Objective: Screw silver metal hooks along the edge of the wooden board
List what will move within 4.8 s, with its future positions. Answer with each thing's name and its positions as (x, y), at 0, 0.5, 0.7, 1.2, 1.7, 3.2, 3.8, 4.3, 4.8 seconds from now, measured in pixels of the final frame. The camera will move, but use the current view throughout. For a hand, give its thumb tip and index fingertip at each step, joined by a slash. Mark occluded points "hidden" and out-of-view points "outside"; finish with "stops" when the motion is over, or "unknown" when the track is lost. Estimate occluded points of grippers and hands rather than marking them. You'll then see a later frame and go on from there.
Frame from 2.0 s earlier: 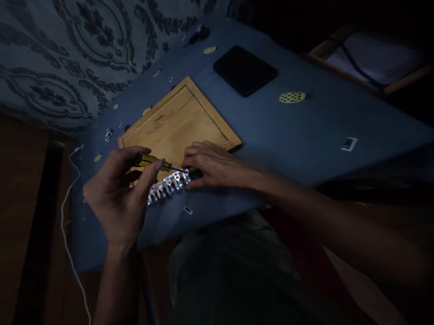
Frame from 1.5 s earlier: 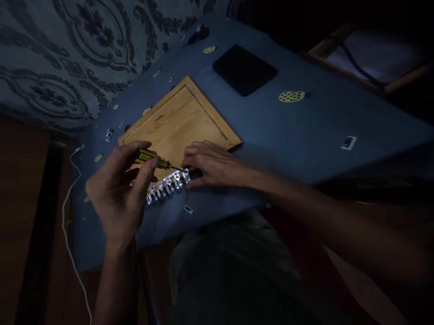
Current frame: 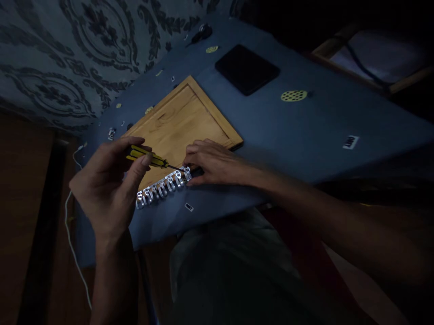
left hand: (152, 154)/(143, 137) (156, 151)/(147, 142) (158, 152)/(149, 142) (164, 152)/(155, 145) (160, 155)/(153, 144) unknown

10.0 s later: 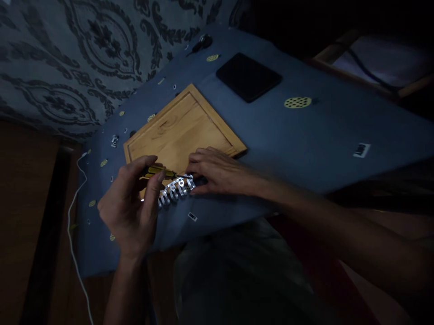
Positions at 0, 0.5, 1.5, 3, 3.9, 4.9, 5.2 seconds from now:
yellow and black screwdriver: (165, 173) (163, 173) (136, 175) (155, 171) (161, 170) stops
left hand: (160, 170)/(159, 158) (159, 170)/(158, 155) (124, 168)/(113, 155) (148, 168)/(143, 155) (157, 167)/(150, 154) (162, 167)/(158, 153) (159, 164)/(154, 151)

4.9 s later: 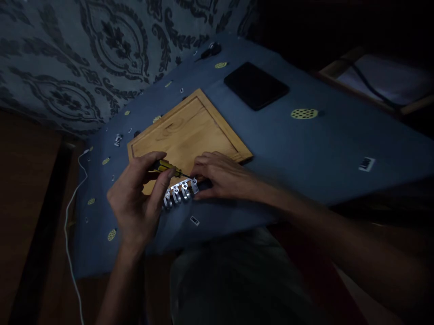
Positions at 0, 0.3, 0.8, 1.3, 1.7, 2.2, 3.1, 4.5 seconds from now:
yellow and black screwdriver: (170, 169) (169, 169) (169, 168) (170, 166) (153, 166) (164, 170) (168, 172) (162, 170)
left hand: (170, 169)/(168, 155) (168, 166)/(164, 153) (167, 165)/(165, 152) (168, 165)/(169, 152) (150, 160)/(141, 148) (164, 164)/(154, 156) (164, 172)/(163, 157) (170, 171)/(162, 160)

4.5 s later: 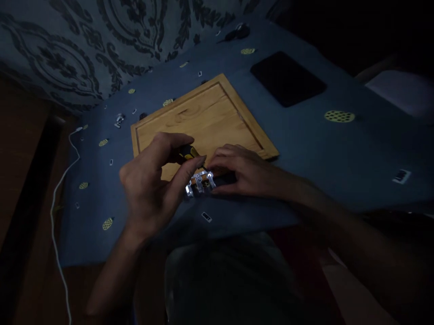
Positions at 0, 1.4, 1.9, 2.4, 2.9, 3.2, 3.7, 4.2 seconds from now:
yellow and black screwdriver: (195, 157) (190, 161) (191, 158) (194, 153) (164, 156) (176, 165) (183, 164) (187, 164)
left hand: (202, 160)/(198, 144) (198, 165)/(194, 152) (202, 159)/(198, 150) (211, 156)/(204, 145) (167, 154)/(161, 132) (178, 165)/(172, 150) (187, 166)/(180, 151) (194, 166)/(187, 152)

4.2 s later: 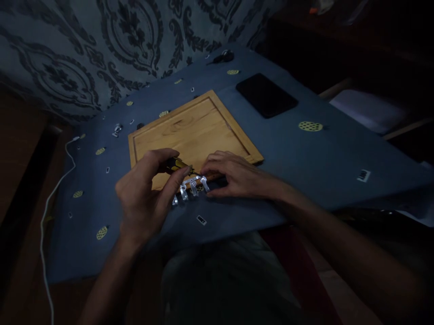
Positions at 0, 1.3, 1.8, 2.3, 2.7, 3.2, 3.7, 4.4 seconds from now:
yellow and black screwdriver: (182, 167) hidden hidden (133, 199) (179, 166) (182, 166) (184, 164) (193, 154)
left hand: (188, 169)/(182, 156) (183, 279)/(207, 274) (190, 257)/(185, 278) (123, 207)/(90, 188) (181, 166)/(172, 156) (185, 166)/(177, 157) (192, 165)/(189, 156) (208, 156)/(197, 145)

